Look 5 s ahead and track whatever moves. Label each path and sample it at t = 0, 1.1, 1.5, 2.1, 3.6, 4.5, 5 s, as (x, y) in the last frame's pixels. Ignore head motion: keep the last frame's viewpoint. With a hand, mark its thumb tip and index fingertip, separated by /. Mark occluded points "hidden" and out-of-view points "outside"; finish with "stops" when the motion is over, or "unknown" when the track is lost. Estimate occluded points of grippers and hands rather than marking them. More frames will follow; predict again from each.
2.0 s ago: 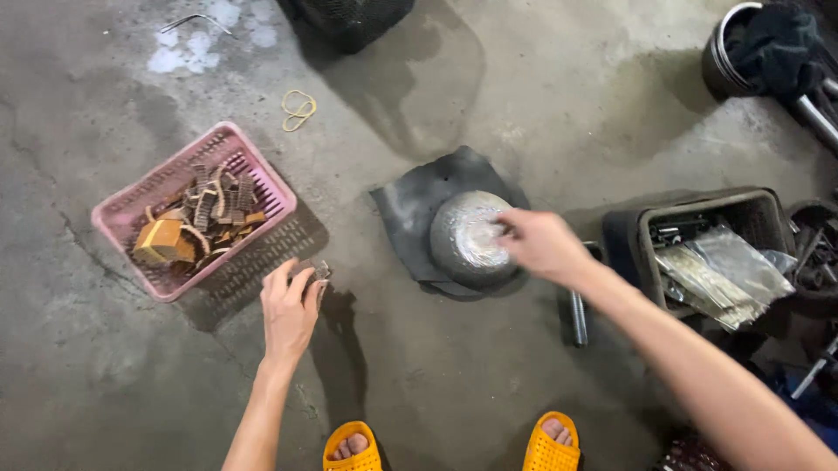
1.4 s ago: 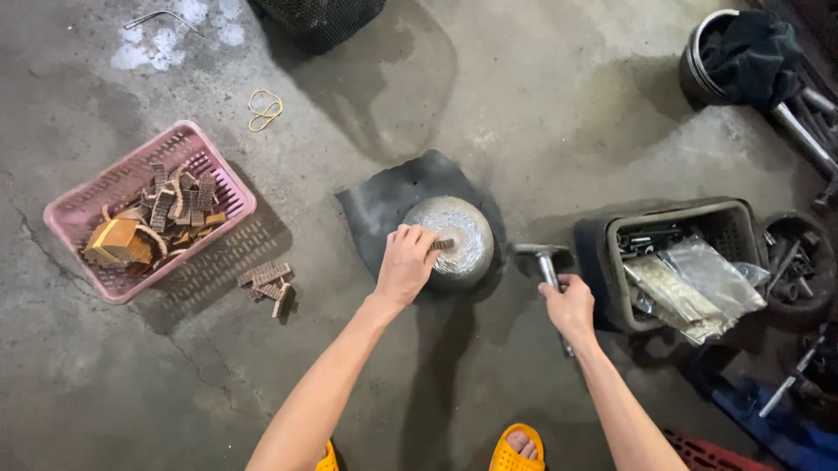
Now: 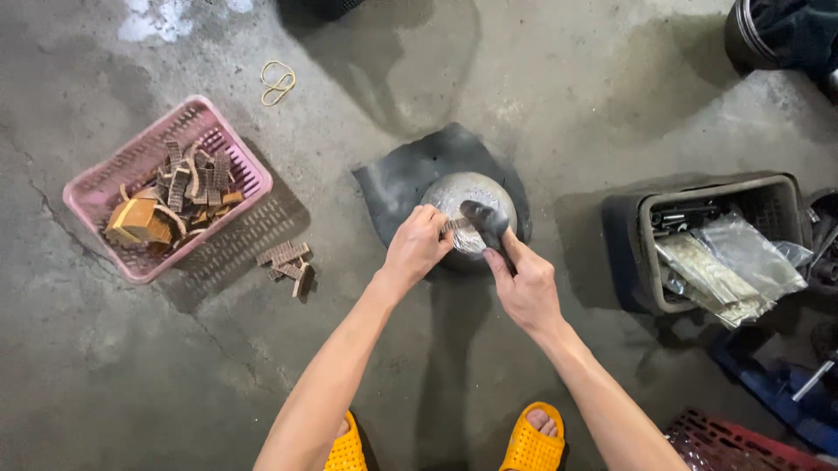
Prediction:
ball-peen hammer: (495, 239) (504, 235) (485, 239) (489, 239) (518, 235) (486, 239) (492, 234)
left hand: (448, 232)/(442, 228) (449, 239)/(453, 213) (446, 232)/(444, 224) (437, 231)/(429, 224) (446, 223)/(446, 220) (447, 229)/(438, 236) (450, 246)/(439, 233)
right hand: (488, 254)/(498, 226) (503, 251)/(510, 226) (479, 250)/(487, 219) (488, 257)/(494, 229) (517, 251)/(522, 225) (484, 255)/(493, 225) (491, 253)/(494, 224)

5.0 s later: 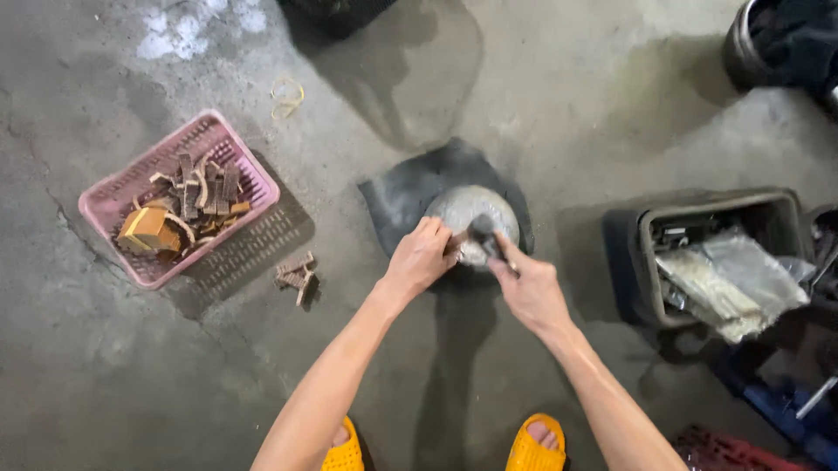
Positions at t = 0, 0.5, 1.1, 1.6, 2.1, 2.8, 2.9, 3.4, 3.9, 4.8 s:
ball-peen hammer: (492, 246) (513, 246) (480, 248) (498, 253) (496, 253) (524, 252) (513, 251) (498, 240) (499, 238) (508, 242)
small ribbed brown strip: (297, 264) (297, 264) (297, 264) (297, 264) (291, 267) (463, 232) stops
left hand: (453, 257)/(442, 244) (451, 244)/(454, 235) (450, 243)/(443, 238) (269, 195)/(266, 199) (289, 285)/(292, 273) (461, 244)/(456, 223) (458, 244)/(457, 232) (458, 240)/(452, 237) (457, 246)/(448, 240) (457, 243)/(455, 234)
right hand: (492, 264)/(495, 235) (514, 262)/(520, 239) (481, 268)/(482, 235) (496, 273)/(502, 250) (494, 273)/(500, 249) (523, 268)/(528, 246) (510, 267)/(515, 245) (495, 260)/(499, 230) (498, 256)/(508, 227) (505, 259)/(512, 230)

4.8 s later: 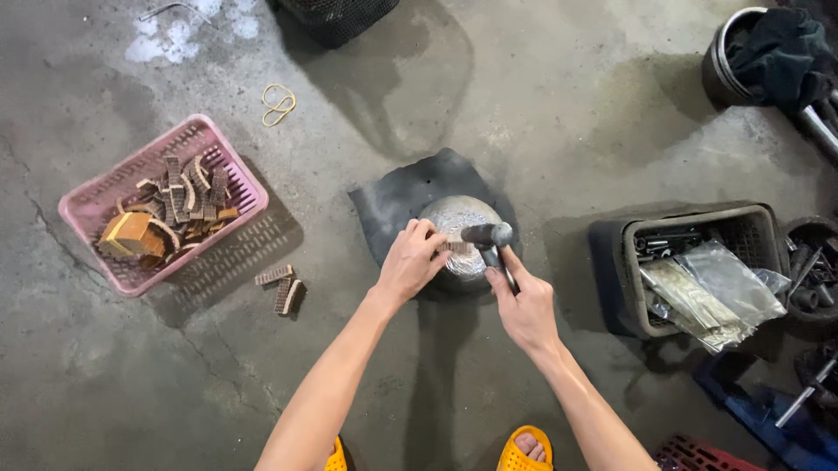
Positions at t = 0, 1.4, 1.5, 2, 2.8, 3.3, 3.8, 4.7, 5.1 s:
small ribbed brown strip: (454, 247) (188, 190) (170, 177) hidden hidden hidden hidden hidden hidden
small ribbed brown strip: (274, 275) (274, 275) (274, 275) (290, 249) (452, 244) stops
left hand: (445, 255)/(442, 246) (212, 186)/(205, 193) (173, 191)/(140, 179) (290, 269)/(282, 259) (447, 255)/(443, 246) (446, 254)/(439, 248) (444, 256)/(438, 254) (446, 253)/(439, 247) (448, 260)/(444, 238)

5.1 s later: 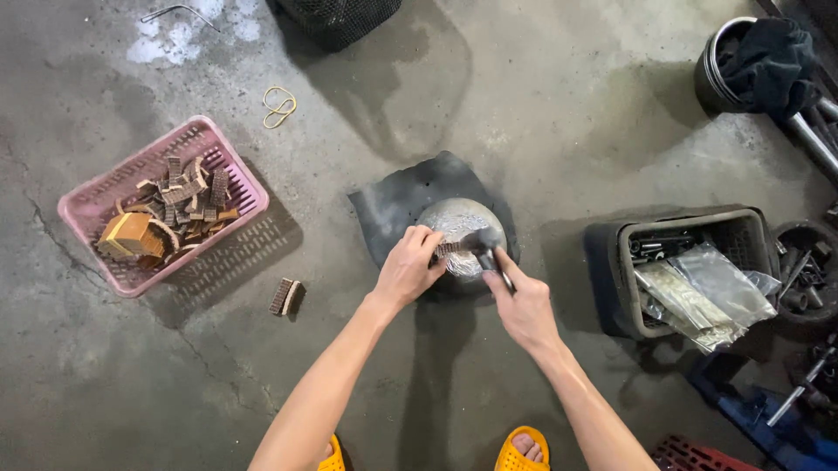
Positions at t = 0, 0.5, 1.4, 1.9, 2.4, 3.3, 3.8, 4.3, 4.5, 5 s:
ball-peen hammer: (488, 258) (478, 261) (492, 262) (507, 252) (491, 257) (493, 253) (514, 246) (495, 253) (481, 252) (494, 264)
small ribbed brown strip: (292, 297) (292, 297) (292, 297) (419, 250) (454, 244) (460, 245) (469, 241) (457, 240) (455, 244) hidden
left hand: (443, 262)/(440, 240) (448, 259)/(445, 250) (280, 297)/(270, 291) (412, 255)/(410, 255) (451, 255)/(446, 246) (448, 252)/(440, 250) (453, 250)/(462, 244) (450, 249)/(443, 245) (449, 253)/(444, 246) (258, 202)/(242, 193)
right hand: (488, 277)/(494, 249) (476, 280)/(483, 249) (492, 282)/(497, 258) (507, 269)/(510, 246) (491, 275)/(498, 246) (493, 270)/(501, 242) (516, 261)/(519, 239) (488, 270)/(501, 241) (484, 270)/(484, 241) (491, 281)/(497, 258)

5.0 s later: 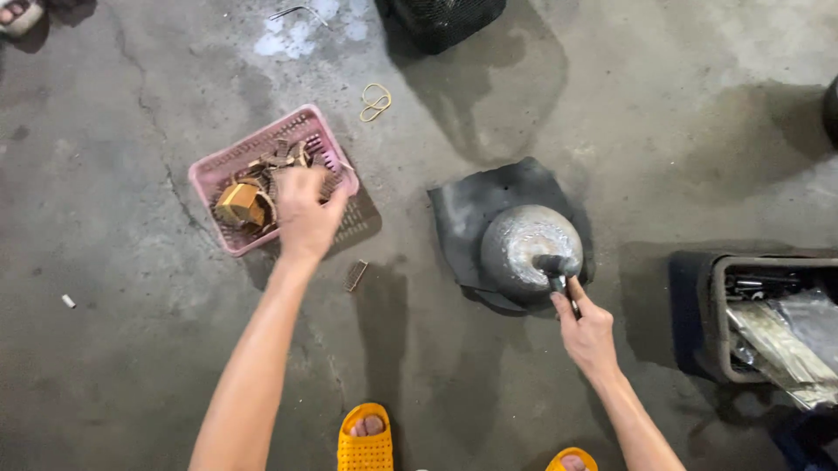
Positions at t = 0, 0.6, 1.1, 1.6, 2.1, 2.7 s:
ball-peen hammer: (559, 280) (570, 273) (568, 268) (555, 267) stops
small ribbed brown strip: (355, 275) (486, 255) (523, 249) (520, 255) stops
left hand: (343, 189)/(331, 178) (485, 263)/(489, 251) (519, 264)/(521, 252) (520, 271)/(516, 253) (511, 264)/(507, 257) (513, 265)/(506, 255)
right hand: (554, 297)/(563, 274) (572, 289)/(574, 269) (566, 289)/(575, 261) (553, 286)/(561, 260) stops

